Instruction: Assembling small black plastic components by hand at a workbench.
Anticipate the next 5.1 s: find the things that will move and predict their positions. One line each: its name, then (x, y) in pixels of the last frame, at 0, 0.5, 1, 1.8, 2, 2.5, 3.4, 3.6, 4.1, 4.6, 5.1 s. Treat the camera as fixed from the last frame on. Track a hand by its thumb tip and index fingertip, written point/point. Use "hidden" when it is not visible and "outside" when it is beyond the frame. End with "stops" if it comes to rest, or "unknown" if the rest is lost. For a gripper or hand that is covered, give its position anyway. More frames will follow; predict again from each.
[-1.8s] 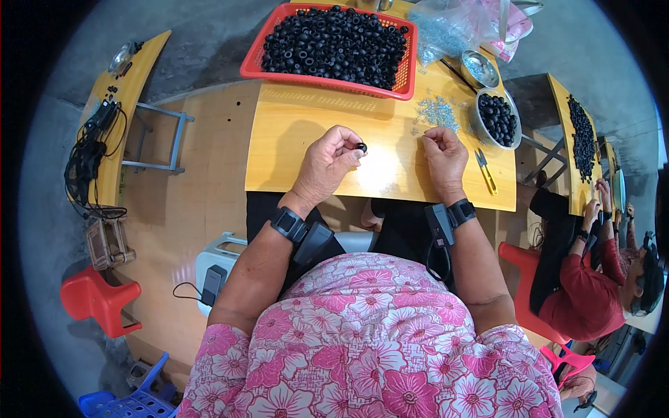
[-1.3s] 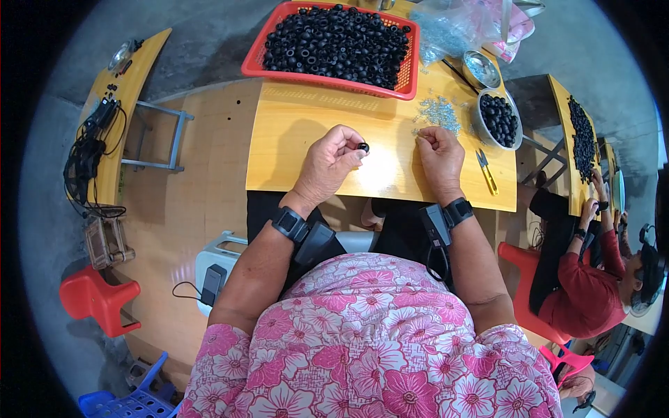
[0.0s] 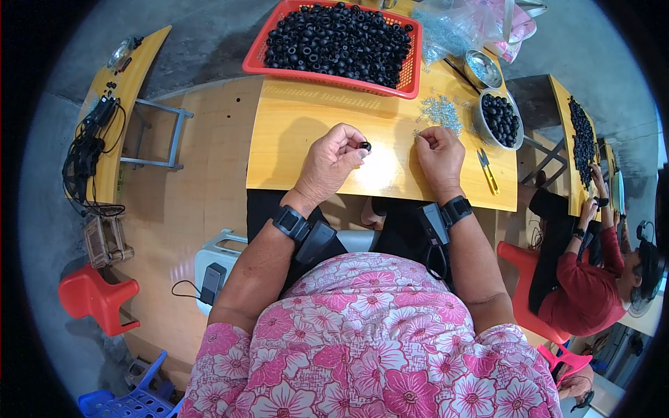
small black plastic ring: hidden hidden hidden hidden hidden hidden hidden hidden (396, 87) (393, 143) (391, 148)
tiny clear plastic lens: (416, 135) (415, 135) (402, 140) (376, 150) (376, 143) hidden hidden hidden hidden hidden hidden
right hand: (423, 138)/(424, 139) (424, 139)/(424, 140) (410, 143)/(411, 144) (386, 154)/(384, 152) (386, 149)/(383, 143) (379, 155)/(377, 151) (396, 78)/(387, 77) (395, 77)/(387, 76) (403, 93)/(398, 83) (397, 146)/(391, 134) (395, 153)/(388, 141)

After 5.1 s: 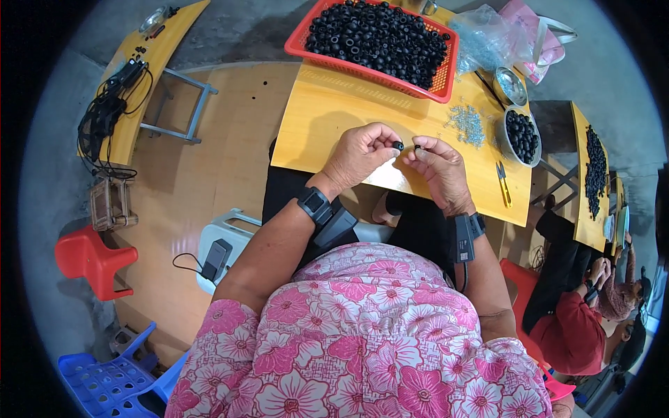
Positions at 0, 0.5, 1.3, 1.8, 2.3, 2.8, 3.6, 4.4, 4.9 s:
small black plastic ring: (417, 147) (416, 147) (411, 147) (410, 147) (408, 147) (403, 144) stops
right hand: (420, 153)/(415, 140) (421, 152)/(415, 138) (414, 153)/(412, 136) (413, 152)/(411, 138) (411, 153)/(410, 140) (408, 150)/(408, 145) (409, 145)/(408, 131) stops

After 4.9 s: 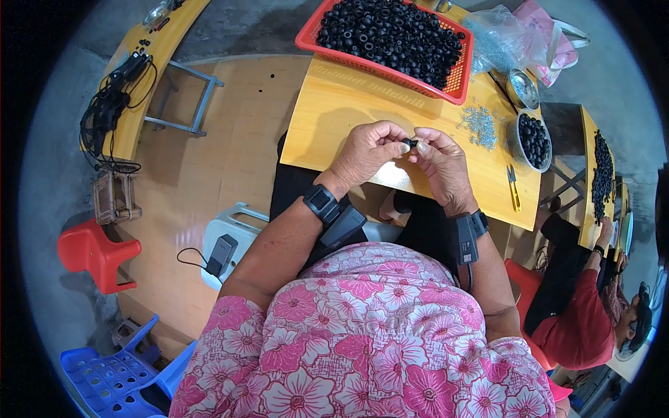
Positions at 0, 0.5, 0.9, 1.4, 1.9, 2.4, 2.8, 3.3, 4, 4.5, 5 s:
right hand: (422, 143)/(418, 132) (423, 149)/(407, 145) (420, 149)/(410, 145) (421, 147)/(415, 141) (418, 145)/(413, 142) (420, 143)/(414, 143) (419, 142)/(411, 139) (420, 141)/(412, 139) (423, 143)/(409, 145) stops

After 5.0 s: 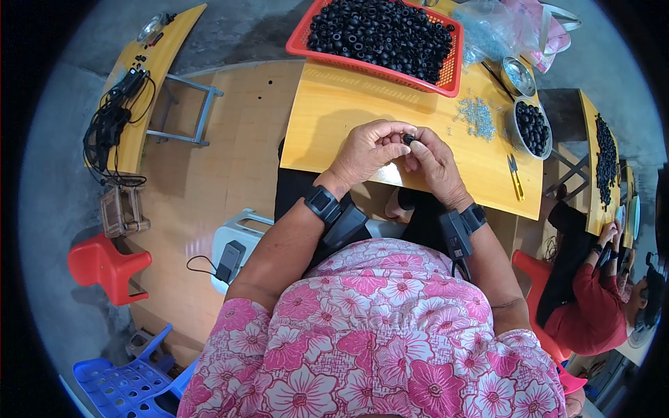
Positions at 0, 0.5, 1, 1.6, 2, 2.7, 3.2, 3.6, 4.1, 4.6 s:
black plastic ring housing: (408, 139) (405, 141) (392, 130) (379, 119) (375, 121) (391, 133) (401, 136) (399, 134) (395, 144) (397, 142)
left hand: (406, 148)/(411, 132) (406, 153)/(410, 130) (400, 138)/(408, 130) (377, 118)/(392, 107) (367, 115)/(385, 114) (380, 124)/(398, 131) (387, 125)/(402, 135) (388, 134)/(399, 127) (389, 146)/(396, 142) (392, 146)/(397, 140)
right hand: (413, 143)/(406, 145) (409, 150)/(407, 142) (409, 139)/(406, 133) (417, 132)/(412, 124) (402, 141)/(405, 125) (394, 143)/(394, 129) (399, 143)/(400, 127) (402, 143)/(404, 130) (421, 150)/(428, 146) (452, 136)/(450, 136)

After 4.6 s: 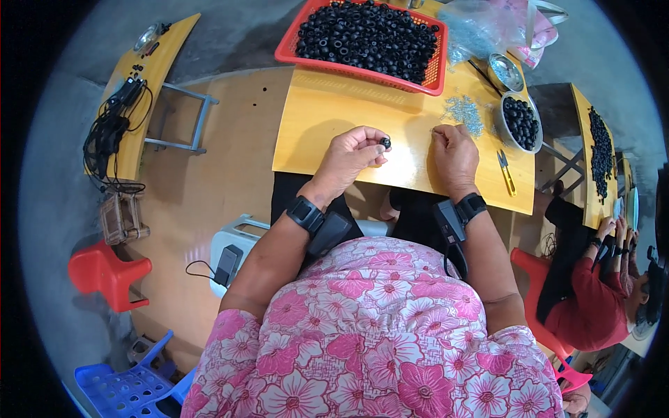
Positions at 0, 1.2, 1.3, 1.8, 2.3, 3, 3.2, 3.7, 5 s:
right hand: (440, 134)/(439, 134) (426, 82)/(416, 74) (424, 86)/(413, 79) (419, 81)/(412, 79) (418, 75)/(409, 69) (407, 144)/(400, 131) (405, 144)/(399, 134) (407, 145)/(400, 133) (402, 152)/(394, 142)

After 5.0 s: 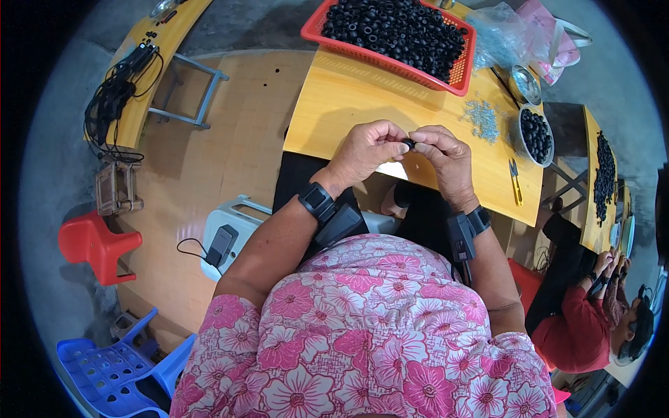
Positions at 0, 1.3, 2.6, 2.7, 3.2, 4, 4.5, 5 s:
left hand: (403, 147)/(405, 143) (404, 146)/(406, 141) (403, 147)/(406, 140) (403, 147)/(405, 140) (401, 148)/(405, 139) (411, 155)/(413, 131) stops
right hand: (418, 149)/(412, 137) (418, 147)/(413, 136) (421, 142)/(411, 134) (421, 141)/(411, 137) (423, 141)/(405, 147) (410, 149)/(403, 142) (413, 141)/(402, 138) (422, 133)/(407, 141)

